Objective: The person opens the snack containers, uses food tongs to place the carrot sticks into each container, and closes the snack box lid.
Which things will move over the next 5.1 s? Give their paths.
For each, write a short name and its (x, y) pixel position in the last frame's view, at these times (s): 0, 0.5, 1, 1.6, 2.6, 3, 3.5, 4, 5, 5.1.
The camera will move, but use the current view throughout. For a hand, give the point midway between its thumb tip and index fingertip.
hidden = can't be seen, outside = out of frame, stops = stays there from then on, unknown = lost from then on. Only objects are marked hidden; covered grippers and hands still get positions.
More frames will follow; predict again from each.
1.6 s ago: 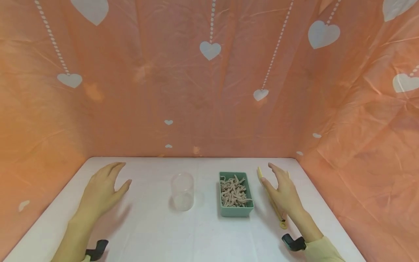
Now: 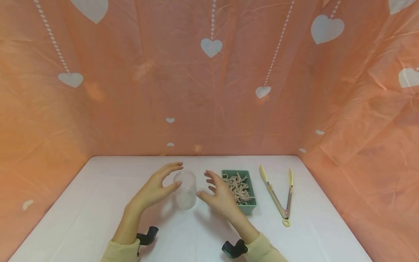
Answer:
right hand: (199, 182) (191, 187) (187, 189) stops

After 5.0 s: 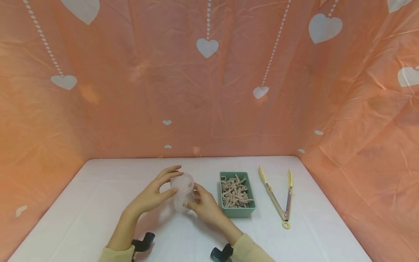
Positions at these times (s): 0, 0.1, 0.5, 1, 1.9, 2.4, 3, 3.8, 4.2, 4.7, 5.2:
clear round plastic lid: (182, 183) (182, 183) (182, 183) (182, 183) (182, 182) (182, 182) (181, 182) (182, 182) (181, 182) (181, 180) (170, 175)
left hand: (178, 182) (177, 183) (177, 184) (178, 184) (177, 184) (176, 182) (178, 184) (177, 183) (177, 183) (178, 182) (165, 175)

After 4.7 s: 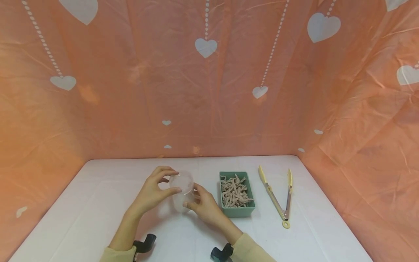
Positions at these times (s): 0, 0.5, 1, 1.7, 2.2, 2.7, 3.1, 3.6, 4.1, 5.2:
clear round plastic lid: (181, 180) (170, 175) (150, 177) (155, 195) (155, 197) (156, 197) hidden hidden hidden hidden
left hand: (177, 182) (165, 176) (150, 177) (153, 194) (151, 200) (160, 189) (173, 181) (180, 185) (180, 188) (181, 189)
right hand: (185, 193) (184, 193) (184, 193) (184, 193) (184, 193) (183, 192) (190, 183) (238, 171) (278, 183) (280, 198)

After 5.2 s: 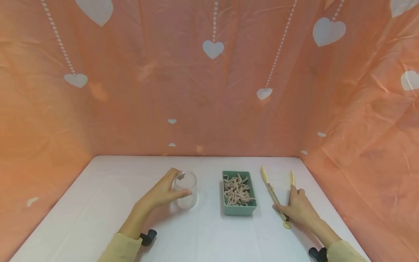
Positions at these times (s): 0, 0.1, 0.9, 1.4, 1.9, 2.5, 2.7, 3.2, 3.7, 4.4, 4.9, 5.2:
yellow-tipped metal tongs: (282, 195) (282, 195) (291, 192) (293, 192) (291, 179) (273, 182) (271, 184) (267, 185) (263, 186) (263, 187) (265, 186) (266, 188)
right hand: (281, 197) (282, 197) (292, 193) (292, 194) (291, 186) (274, 187) (271, 187) (267, 189) (262, 189) (265, 190) (268, 190) (269, 191)

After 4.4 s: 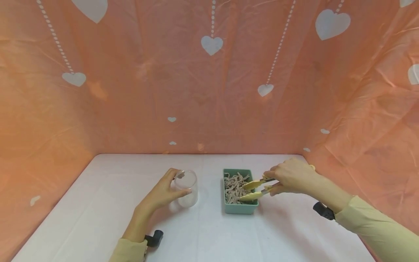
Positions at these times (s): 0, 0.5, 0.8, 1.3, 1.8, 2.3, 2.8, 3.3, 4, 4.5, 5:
yellow-tipped metal tongs: (263, 186) (265, 186) (266, 186) (267, 185) (264, 180) (253, 174) (234, 169) (217, 171) (212, 172) (211, 172) (219, 171)
bunch of beige snack sticks: hidden (241, 189) (240, 188) (241, 183) (236, 176) (225, 170) (206, 167) (190, 171) (186, 175) hidden hidden
right hand: (266, 189) (269, 188) (270, 189) (272, 188) (269, 183) (258, 178) (239, 173) (222, 173) (215, 174) (214, 174) (224, 173)

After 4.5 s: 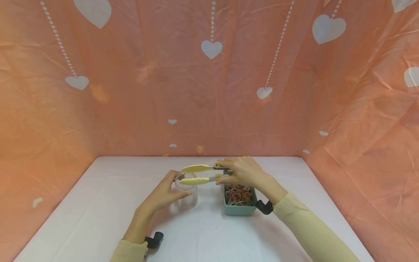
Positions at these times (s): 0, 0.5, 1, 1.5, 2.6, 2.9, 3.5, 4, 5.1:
yellow-tipped metal tongs: (211, 173) (220, 172) (240, 173) (257, 175) (258, 179) (257, 177) (257, 177) (259, 180) (268, 180)
bunch of beige snack sticks: hidden hidden hidden hidden hidden hidden (233, 183) (235, 182) (238, 175)
right hand: (215, 175) (224, 174) (244, 179) (261, 178) (260, 179) (259, 177) (260, 178) (264, 183) (273, 183)

